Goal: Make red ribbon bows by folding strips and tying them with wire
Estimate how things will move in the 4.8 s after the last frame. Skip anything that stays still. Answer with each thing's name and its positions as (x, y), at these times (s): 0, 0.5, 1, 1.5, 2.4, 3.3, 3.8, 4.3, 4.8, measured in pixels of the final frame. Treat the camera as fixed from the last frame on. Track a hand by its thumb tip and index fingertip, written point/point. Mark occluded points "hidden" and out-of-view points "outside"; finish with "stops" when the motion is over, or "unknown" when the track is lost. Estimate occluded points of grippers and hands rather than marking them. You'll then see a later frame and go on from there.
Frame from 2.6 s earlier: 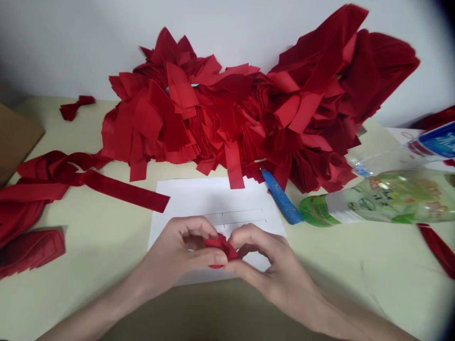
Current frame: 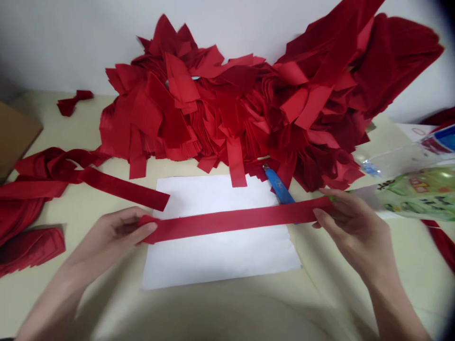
red velvet ribbon strip: (238, 220) (245, 219) (242, 218) (241, 217) (229, 219) (222, 219) stops
right hand: (313, 211)/(321, 191) (297, 212)/(301, 194) (302, 211)/(306, 194) (301, 212)/(304, 194) (261, 222)/(262, 199) (233, 231)/(225, 227) (260, 225)/(251, 218) (269, 222)/(263, 218) (253, 227)/(244, 222)

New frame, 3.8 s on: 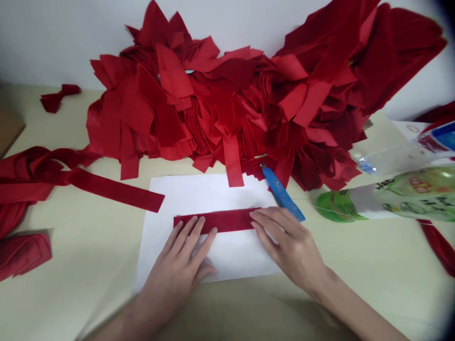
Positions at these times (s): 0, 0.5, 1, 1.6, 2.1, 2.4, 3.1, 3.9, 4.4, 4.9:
red velvet ribbon strip: (220, 222) (220, 221) (219, 221) (218, 214) (213, 208) (217, 207) (218, 207) (218, 207) (218, 206) (217, 197)
left hand: (213, 263)/(216, 231) (214, 263)/(216, 230) (214, 259)/(215, 230) (197, 238)/(213, 221) (205, 195)/(207, 194) (212, 202)/(208, 203) (210, 202)/(211, 200) (214, 199)/(212, 206) (211, 197)/(212, 208) (209, 213)/(213, 210)
right hand: (257, 227)/(247, 219) (266, 222)/(260, 218) (249, 229)/(241, 224) (224, 231)/(217, 231) (222, 221)/(216, 222) (223, 221)/(217, 222) (225, 221)/(218, 222) (224, 221)/(218, 222) (224, 201)/(220, 202) (232, 206)/(222, 206)

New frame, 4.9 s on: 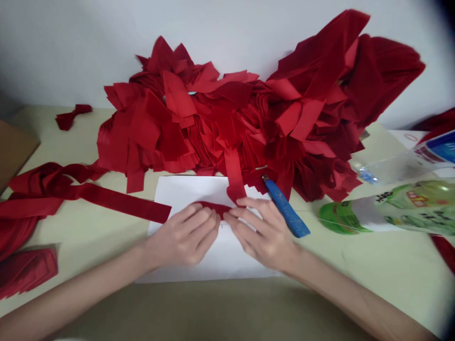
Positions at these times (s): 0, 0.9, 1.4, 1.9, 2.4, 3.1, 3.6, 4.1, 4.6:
red velvet ribbon strip: (220, 210) (221, 234) (219, 234) (219, 233) (219, 233) (218, 231) (217, 232) (219, 231) (220, 235)
left hand: (212, 227)/(216, 224) (213, 238)/(213, 250) (209, 231)/(213, 241) (207, 227)/(212, 237) (206, 226)/(207, 233) (206, 244)/(209, 246) (205, 236)/(205, 245) (212, 234)/(209, 239) (217, 229)/(213, 239)
right hand: (235, 220)/(225, 219) (227, 243)/(226, 248) (230, 230)/(227, 238) (231, 227)/(228, 235) (230, 226)/(231, 232) (231, 241)/(229, 245) (228, 235)/(230, 237) (229, 233)/(229, 235) (226, 231)/(231, 233)

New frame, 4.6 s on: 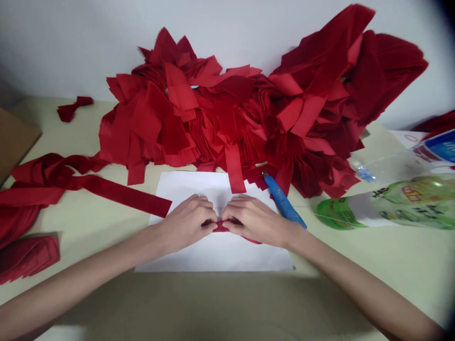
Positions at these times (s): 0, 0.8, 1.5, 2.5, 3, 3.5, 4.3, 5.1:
red velvet ribbon strip: (220, 226) (217, 227) (217, 226) (230, 213) (226, 215) (221, 207) (219, 213) (219, 211)
thin metal wire: (308, 207) hidden hidden hidden hidden hidden (307, 216) (234, 212)
left hand: (217, 220)/(212, 230) (208, 233)/(207, 236) (209, 225)/(206, 234) (227, 217)/(230, 217) (225, 212)/(225, 217) (220, 203)/(224, 207) (221, 208)/(224, 217) (219, 204)/(224, 211)
right hand: (226, 223)/(230, 225) (225, 234)/(229, 239) (225, 225)/(228, 231) (229, 209)/(224, 221) (226, 215)/(225, 225) (244, 204)/(241, 216) (314, 214)/(311, 219) (239, 210)/(235, 217)

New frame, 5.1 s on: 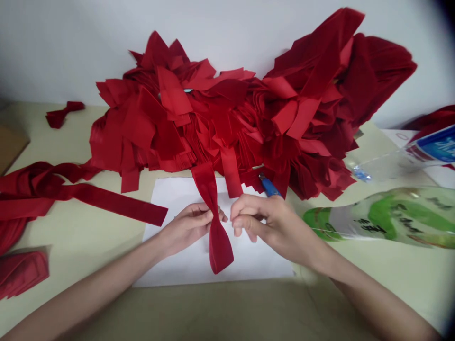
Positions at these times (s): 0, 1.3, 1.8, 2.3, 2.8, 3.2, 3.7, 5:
red velvet ribbon strip: (215, 219) (215, 219) (214, 218) (219, 227) (219, 227) (218, 225) (219, 220) (220, 220)
green-labeled plastic bottle wound with wire: (387, 217) (382, 223) (377, 224) stops
thin metal wire: (230, 221) (224, 217) (226, 214) (226, 214) (223, 218) (222, 220) (217, 218) (219, 218)
left hand: (215, 212)/(221, 218) (218, 215)/(221, 223) (216, 213)/(219, 219) (219, 223)/(227, 226) (219, 226)/(224, 226) (217, 224)/(222, 222) (219, 218)/(222, 220) (222, 223)/(221, 222)
right hand: (235, 218)/(231, 226) (230, 218)/(227, 214) (229, 210)/(228, 203) (229, 207)/(238, 203) (228, 210)/(232, 211) (226, 214)/(226, 220) (220, 218)/(219, 226) (227, 218)/(227, 225)

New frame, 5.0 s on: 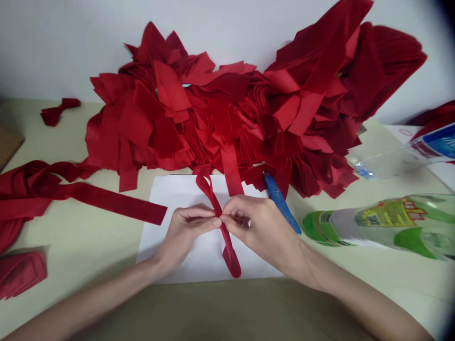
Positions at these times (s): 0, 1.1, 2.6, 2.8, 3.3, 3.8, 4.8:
red velvet ribbon strip: (220, 220) (214, 211) (234, 278) (220, 264) (216, 219) (224, 275) (228, 257)
green-labeled plastic bottle wound with wire: (387, 224) (397, 226) (397, 227) (397, 227) (395, 226) (395, 227) (393, 230)
thin metal wire: (219, 217) (218, 205) (230, 267) (227, 251) (222, 213) (225, 272) (228, 249)
left hand: (222, 222)/(221, 222) (214, 207)/(217, 210) (233, 285)/(227, 277) (223, 252)/(221, 254) (218, 214)/(214, 220) (223, 275)/(226, 270) (218, 256)/(219, 268)
right hand: (228, 217)/(227, 224) (230, 199)/(232, 206) (229, 257)/(231, 270) (240, 246)/(228, 248) (231, 209)/(233, 220) (232, 242)/(225, 253) (238, 235)/(242, 245)

